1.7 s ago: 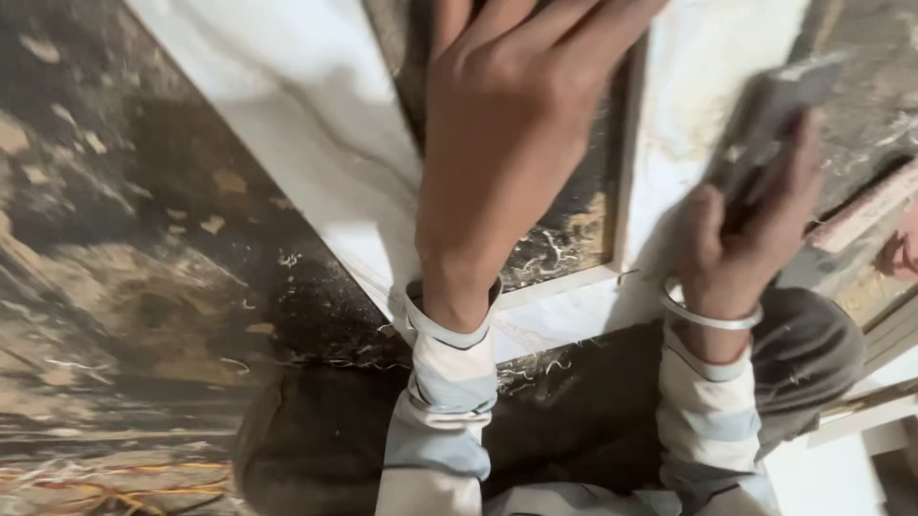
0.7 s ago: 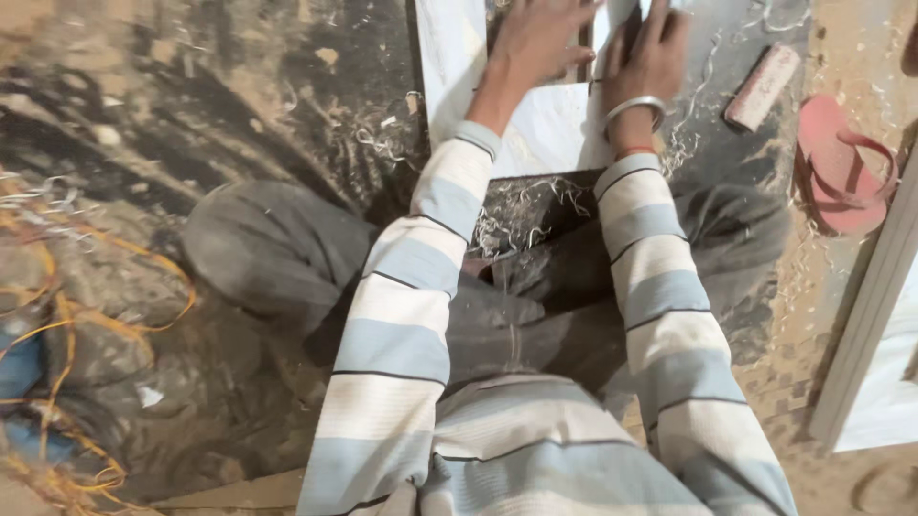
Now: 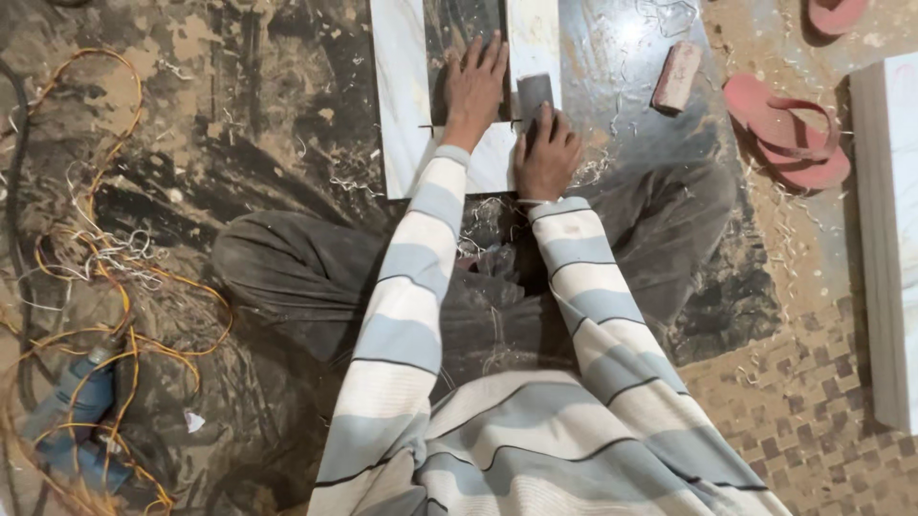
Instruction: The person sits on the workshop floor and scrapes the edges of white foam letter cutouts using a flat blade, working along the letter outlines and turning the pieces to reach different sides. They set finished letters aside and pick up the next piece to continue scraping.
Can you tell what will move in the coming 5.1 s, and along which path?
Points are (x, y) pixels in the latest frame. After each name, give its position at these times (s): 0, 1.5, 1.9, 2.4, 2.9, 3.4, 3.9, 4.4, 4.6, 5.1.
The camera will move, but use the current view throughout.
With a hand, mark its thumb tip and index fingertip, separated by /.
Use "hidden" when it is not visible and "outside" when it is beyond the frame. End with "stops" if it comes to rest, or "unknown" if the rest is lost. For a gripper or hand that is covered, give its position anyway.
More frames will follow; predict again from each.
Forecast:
white marble-patterned cutout panel: (468, 64) (468, 64) (468, 64) (468, 108) (468, 119) (468, 123) (470, 119) (465, 80) (465, 82) (468, 0)
flat dark slotted metal blade: (536, 109) (579, 171) (534, 194) (532, 196) (535, 195) (531, 196) (529, 198) (526, 198) (525, 196) (519, 188)
left hand: (493, 75)/(509, 29) (502, 217)/(504, 211) (501, 201)/(509, 190) (434, 102)/(419, 62) (431, 109)/(419, 70) (395, 139)/(416, 101) (411, 103)/(419, 64) (417, 104)/(416, 62) (422, 109)/(416, 72) (426, 138)/(422, 128)
right hand: (521, 137)/(547, 101) (571, 167)/(574, 150) (536, 196)/(526, 186) (530, 196)/(524, 194) (534, 197)/(528, 194) (530, 197)/(525, 195) (528, 199)/(523, 196) (526, 196)/(520, 195) (523, 195)/(518, 194) (515, 194)/(512, 191)

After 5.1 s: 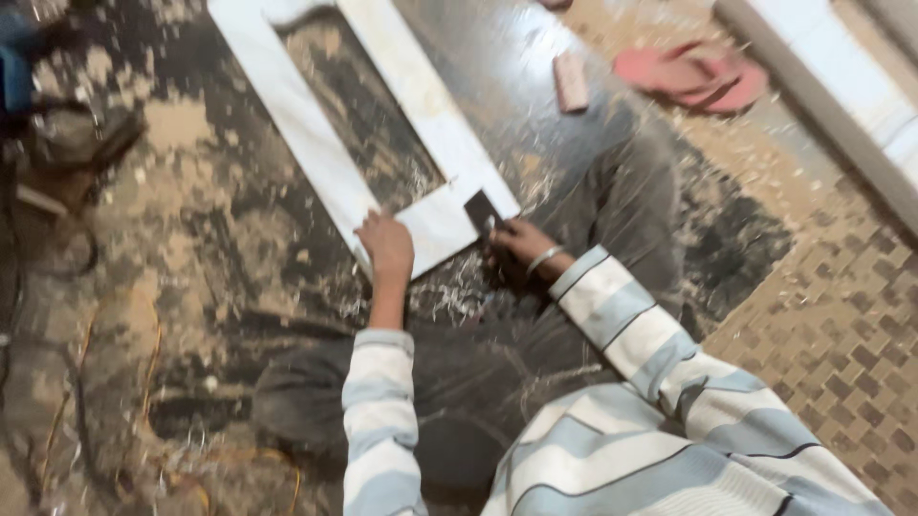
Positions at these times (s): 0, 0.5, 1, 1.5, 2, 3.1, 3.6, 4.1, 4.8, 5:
white marble-patterned cutout panel: (361, 115) (356, 123) (356, 123) (356, 123) (356, 123) (356, 123) (356, 123) (368, 144) (387, 168) (387, 163)
flat dark slotted metal blade: (492, 229) (473, 211) (480, 206) (476, 207) (485, 204) (484, 200) (492, 182) (488, 179) (498, 204) (486, 198)
left hand: (395, 229)/(389, 222) (461, 239)/(451, 214) (466, 236)/(456, 206) (469, 233)/(459, 207) (473, 228)/(465, 202) (472, 231)/(457, 182) (443, 224)/(458, 183) (412, 216)/(428, 190) (400, 208)/(410, 196) (401, 208)/(412, 198)
right hand: (491, 236)/(488, 234) (476, 217)/(469, 206) (474, 213)/(468, 201) (474, 214)/(469, 203) (486, 209)/(480, 200) (492, 210)/(483, 201) (497, 202)/(492, 194) (509, 188)/(495, 180) (505, 228)/(496, 206) (493, 223)/(483, 202)

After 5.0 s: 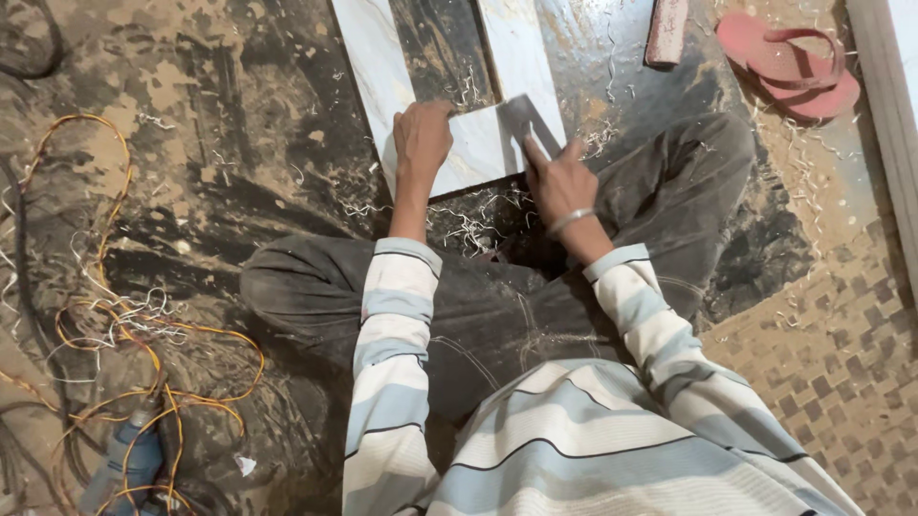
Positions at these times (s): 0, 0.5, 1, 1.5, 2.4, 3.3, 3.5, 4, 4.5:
white marble-patterned cutout panel: (448, 60) (446, 49) (443, 68) (427, 47) stops
flat dark slotted metal blade: (534, 136) (548, 148) (553, 188) (571, 128) (589, 162) (541, 34) (576, 154) (536, 3) hidden
left hand: (436, 119)/(450, 112) (448, 122)/(459, 113) (460, 132)/(456, 115) (541, 178)/(527, 125) (532, 175)/(511, 99) (536, 179)/(525, 117) (535, 176)/(517, 113) (541, 178)/(524, 117) (547, 194)/(538, 134)
right hand: (532, 166)/(529, 140) (541, 173)/(540, 143) (558, 218)/(563, 185) (565, 163)/(573, 129) (586, 187)/(590, 156) (542, 59)/(532, 9) (577, 184)/(576, 148) (540, 26)/outside outside

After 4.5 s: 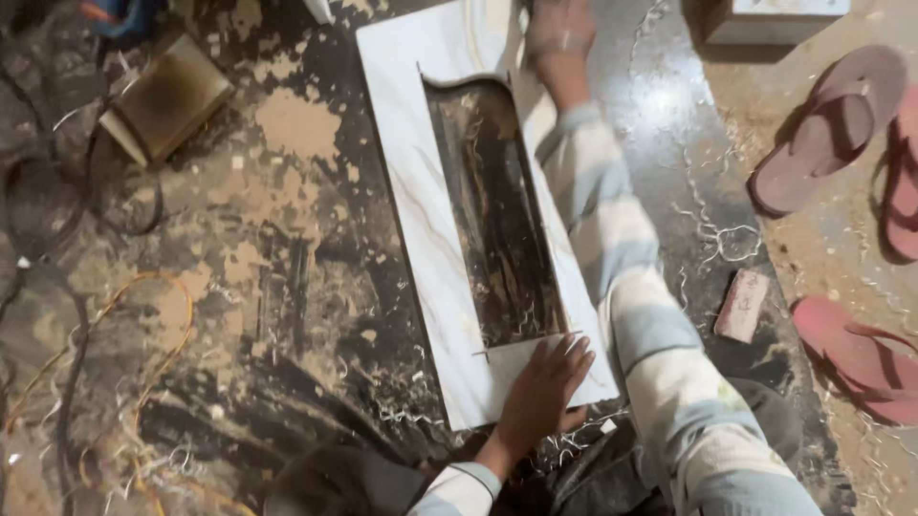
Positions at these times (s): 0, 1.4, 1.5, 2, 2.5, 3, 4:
white marble-patterned cutout panel: (488, 212) (527, 323) (528, 324) (514, 333) (501, 335) (495, 340) (539, 336)
flat dark slotted metal blade: hidden (640, 369) (668, 360) (652, 351) (623, 360) (594, 370) (514, 379)
left hand: (587, 408)/(588, 348) (447, 337)/(446, 334) (448, 333)/(447, 334) (448, 343)/(432, 339) (451, 343)/(429, 340) (457, 340)/(439, 340) (470, 327)/(458, 358)
right hand: (540, 18)/outside (665, 399)/(655, 378) (711, 389)/(694, 369) (717, 365)/(707, 359) unknown

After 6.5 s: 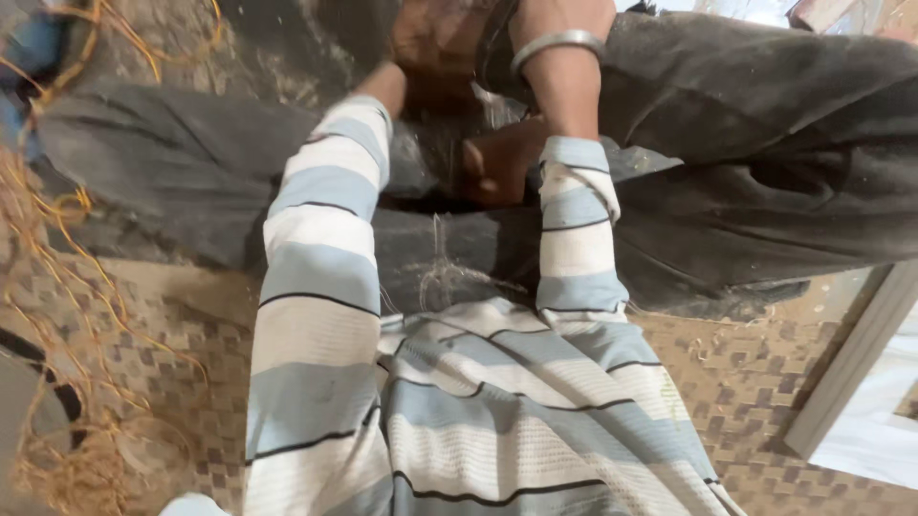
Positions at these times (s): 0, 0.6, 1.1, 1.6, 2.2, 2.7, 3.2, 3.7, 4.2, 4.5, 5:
flat dark slotted metal blade: hidden (467, 57) (494, 75) (507, 112) (507, 120) (529, 110) (514, 122) (470, 103) (536, 109) (571, 90) (565, 98)
reddish-brown sandpaper pad with blue backing: hidden hidden outside outside outside outside (211, 59) (191, 175) (175, 261) (251, 227) hidden
left hand: (440, 87)/(477, 73) outside outside outside outside outside (211, 91)/(208, 68) (449, 47)/outside (226, 252)/(180, 260) (299, 238)/(271, 231) (372, 160)/(355, 140)
right hand: outside (503, 92)/(508, 68) (533, 104)/(537, 96) (556, 110)/(560, 108) (550, 120)/(555, 118) (566, 102)/(577, 99) (551, 140)/(563, 133) (491, 138)/(511, 130) (552, 127)/(568, 123) (577, 105)/(599, 104) (574, 113)/(590, 112)

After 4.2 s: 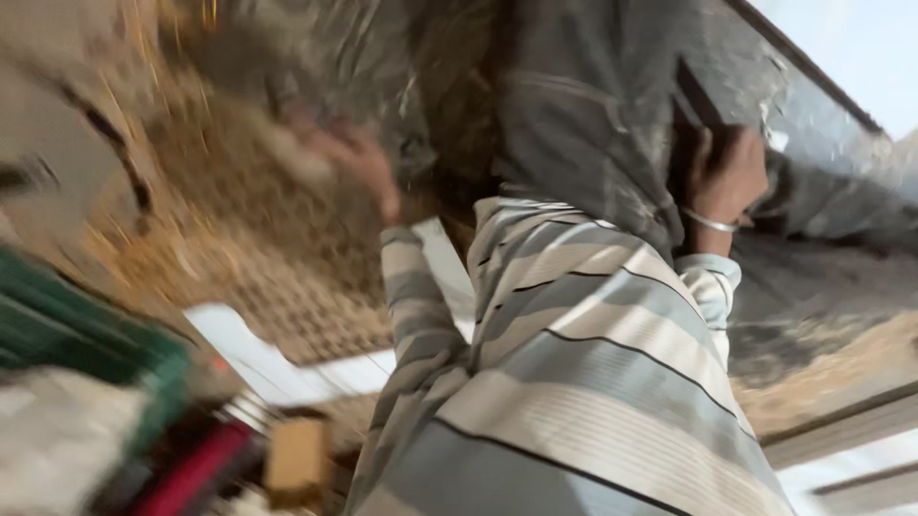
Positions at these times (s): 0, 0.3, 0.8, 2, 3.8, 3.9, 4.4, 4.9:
flat dark slotted metal blade: (700, 107) (746, 103) (738, 112) (687, 137) (636, 69) (638, 69) (700, 61) (772, 52)
reddish-brown sandpaper pad with blue backing: (298, 115) (395, 111) hidden hidden (431, 52) stops
left hand: (336, 116)/(295, 109) (406, 128)/(383, 111) (507, 77)/(500, 48) outside outside outside (858, 130)/outside outside
right hand: (705, 134)/(722, 138) (742, 123)/(764, 132) (738, 134)/(751, 139) (705, 122)/(722, 129) (663, 104)/(679, 114) (665, 104)/(680, 112) (673, 100)/(688, 109) (778, 102)/(760, 107)

